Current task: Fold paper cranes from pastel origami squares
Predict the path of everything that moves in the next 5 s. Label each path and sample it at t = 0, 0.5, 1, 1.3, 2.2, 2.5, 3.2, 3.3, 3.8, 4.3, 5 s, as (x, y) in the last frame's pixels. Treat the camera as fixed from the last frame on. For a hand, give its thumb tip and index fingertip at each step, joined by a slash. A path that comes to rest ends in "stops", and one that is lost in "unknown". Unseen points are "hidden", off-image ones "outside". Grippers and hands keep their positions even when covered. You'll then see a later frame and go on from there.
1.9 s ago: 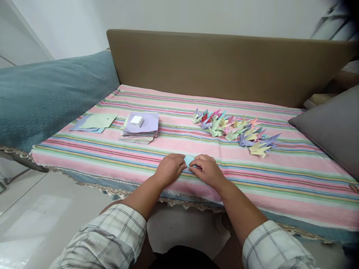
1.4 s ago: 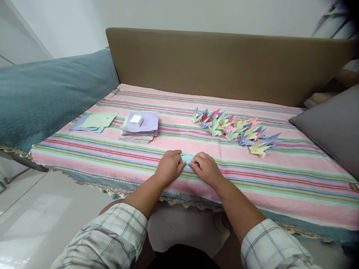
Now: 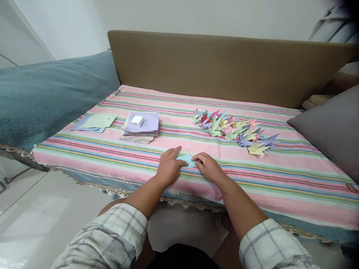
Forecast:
left hand: (181, 164)/(187, 165) (186, 174)/(194, 171) (197, 180)/(193, 168) (186, 173)/(193, 169) (186, 168)/(188, 169) (185, 166)/(188, 168) (189, 168)/(188, 167) (189, 167)/(188, 166) (190, 167)/(187, 165) (188, 165)/(188, 166) (186, 163)/(183, 165)
right hand: (197, 162)/(192, 161) (197, 163)/(189, 160) (200, 165)/(191, 163) (200, 166)/(192, 163) (198, 171)/(193, 167) (196, 169)/(192, 162) (194, 168)/(192, 167) (193, 169)/(192, 166) (194, 165)/(193, 166) (193, 167)/(194, 168) (193, 163)/(195, 168)

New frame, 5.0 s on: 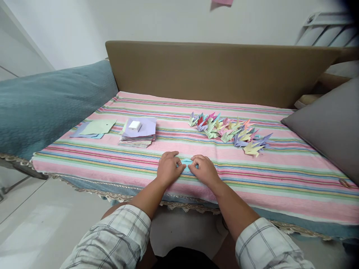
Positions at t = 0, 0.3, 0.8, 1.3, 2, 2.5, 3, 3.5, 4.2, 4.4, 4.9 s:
left hand: (184, 166)/(181, 168) (184, 166)/(181, 165) (180, 165)/(185, 161) (185, 170)/(191, 169) (182, 171)/(191, 168) (173, 171)/(178, 167) (183, 167)/(183, 167) (178, 158)/(180, 153) (189, 185)/(191, 165) (190, 185)/(191, 165) (194, 185)/(193, 163)
right hand: (191, 165)/(193, 170) (192, 166)/(190, 162) (193, 166)/(187, 162) (193, 166)/(187, 162) (196, 171)/(187, 163) (192, 173)/(186, 165) (190, 173)/(186, 165) (190, 162)/(187, 161) (190, 159)/(191, 162) (193, 157)/(193, 160) (195, 159)/(192, 158)

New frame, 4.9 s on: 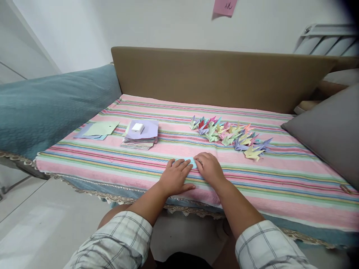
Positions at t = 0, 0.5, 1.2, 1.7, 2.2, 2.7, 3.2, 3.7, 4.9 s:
left hand: (195, 187)/(194, 166) (190, 170)/(191, 166) (188, 164)/(186, 166) (186, 164)/(186, 163) (188, 168)/(192, 166) (193, 174)/(196, 167) (190, 173)/(191, 167) (184, 167)/(192, 165) (188, 164)/(185, 167)
right hand: (197, 161)/(194, 160) (195, 167)/(194, 168) (195, 164)/(197, 168) (196, 165)/(196, 164) (196, 165)/(194, 162) (197, 165)/(194, 165) (202, 166)/(193, 165) (194, 170)/(192, 167) (193, 166)/(191, 165)

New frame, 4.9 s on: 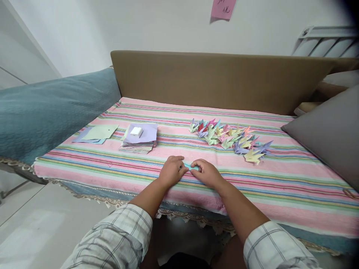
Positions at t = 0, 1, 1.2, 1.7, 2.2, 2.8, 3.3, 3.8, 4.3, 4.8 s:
left hand: (188, 169)/(184, 171) (186, 167)/(184, 171) (186, 168)/(183, 171) (185, 169)/(183, 169) (181, 170)/(189, 165) (185, 177)/(191, 171) (185, 177)/(191, 171) (187, 163)/(188, 162) (188, 166)/(188, 166) (192, 160)/(186, 161)
right hand: (192, 170)/(191, 169) (191, 169)/(192, 170) (191, 168)/(190, 165) (191, 169)/(188, 167) (190, 169)/(188, 167) (197, 170)/(190, 165) (200, 169)/(194, 167) (192, 171)/(192, 172) (193, 168)/(195, 170) (193, 160)/(195, 157)

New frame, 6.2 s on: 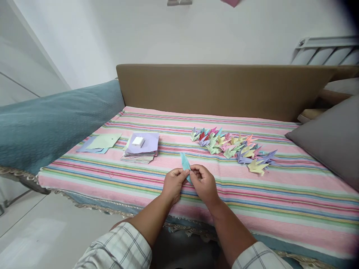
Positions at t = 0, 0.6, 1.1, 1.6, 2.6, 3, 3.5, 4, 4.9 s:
light blue folded origami paper: (186, 165) (191, 170) (191, 170) (190, 172) (189, 174) (190, 174) (189, 174) (188, 175) (188, 180)

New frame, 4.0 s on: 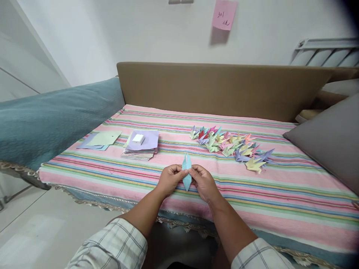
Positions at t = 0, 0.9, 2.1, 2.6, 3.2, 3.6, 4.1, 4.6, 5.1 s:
light blue folded origami paper: (187, 172) (187, 176) (187, 184) (187, 184) (188, 185) (189, 186) (189, 187) (187, 180) (184, 175)
left hand: (190, 171)/(185, 176) (188, 172)/(184, 170) (192, 176)/(187, 177) (194, 179)/(187, 179) (193, 179)/(189, 179) (194, 181)/(189, 181) (196, 182)/(190, 181) (192, 175)/(186, 175) (188, 171)/(182, 171)
right hand: (190, 169)/(188, 170) (188, 170)/(187, 172) (188, 171)/(189, 170) (189, 171)/(191, 174) (192, 168)/(191, 172) (193, 167)/(195, 175) (194, 166)/(195, 173) (191, 168)/(191, 168) (187, 172)/(187, 174)

